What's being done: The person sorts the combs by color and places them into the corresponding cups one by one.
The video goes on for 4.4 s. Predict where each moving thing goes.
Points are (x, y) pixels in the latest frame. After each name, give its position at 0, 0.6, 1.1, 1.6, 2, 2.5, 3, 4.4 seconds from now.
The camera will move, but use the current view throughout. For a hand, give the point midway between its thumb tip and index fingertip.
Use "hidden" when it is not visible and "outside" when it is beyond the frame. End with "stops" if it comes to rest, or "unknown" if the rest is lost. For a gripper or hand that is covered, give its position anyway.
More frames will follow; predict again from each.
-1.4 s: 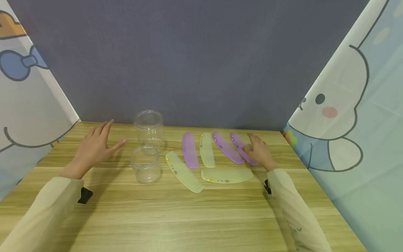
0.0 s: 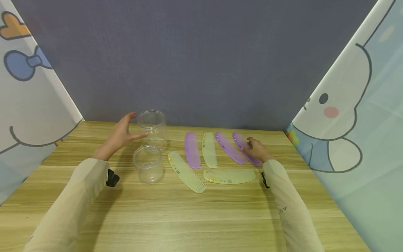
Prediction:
purple comb: (246, 149) (246, 149) (245, 148) (244, 146) (244, 145) (244, 141) (238, 132) (197, 120)
right hand: (246, 145) (245, 145) (246, 143) (247, 141) (249, 140) (249, 136) (240, 127) (198, 114)

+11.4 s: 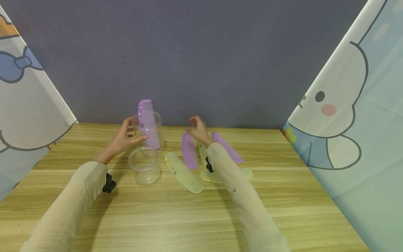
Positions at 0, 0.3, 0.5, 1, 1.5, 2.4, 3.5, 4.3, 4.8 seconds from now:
right hand: (186, 125) (188, 131) (188, 134) (186, 140) (184, 143) (182, 143) (181, 143) (185, 138) (187, 134)

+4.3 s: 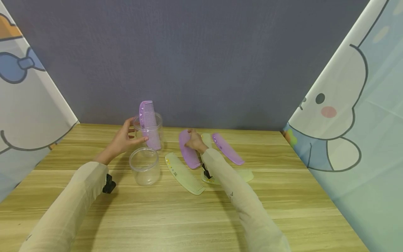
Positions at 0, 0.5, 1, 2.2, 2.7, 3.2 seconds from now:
purple comb: (188, 150) (188, 149) (186, 144) (182, 124) (180, 113) (175, 99)
right hand: (185, 139) (188, 135) (185, 132) (184, 112) (182, 101) (178, 88)

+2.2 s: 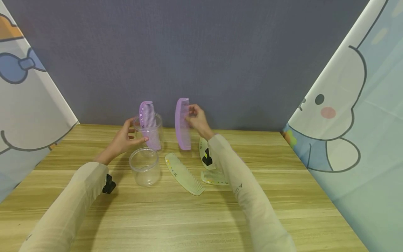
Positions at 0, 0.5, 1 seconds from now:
purple comb: (182, 124) (180, 113) (175, 99)
right hand: (184, 113) (182, 102) (178, 88)

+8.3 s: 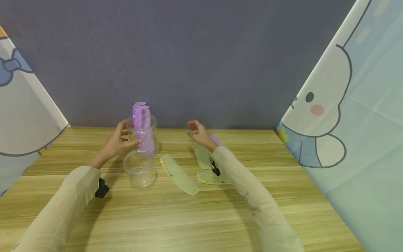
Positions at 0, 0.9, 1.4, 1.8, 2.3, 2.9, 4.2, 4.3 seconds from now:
purple comb: (216, 141) (216, 141) (222, 150) (222, 150) (222, 150) (221, 149) (220, 145) (219, 143)
right hand: (186, 128) (209, 137) (217, 141) (217, 144) (217, 144) (216, 143) (220, 134) (219, 133)

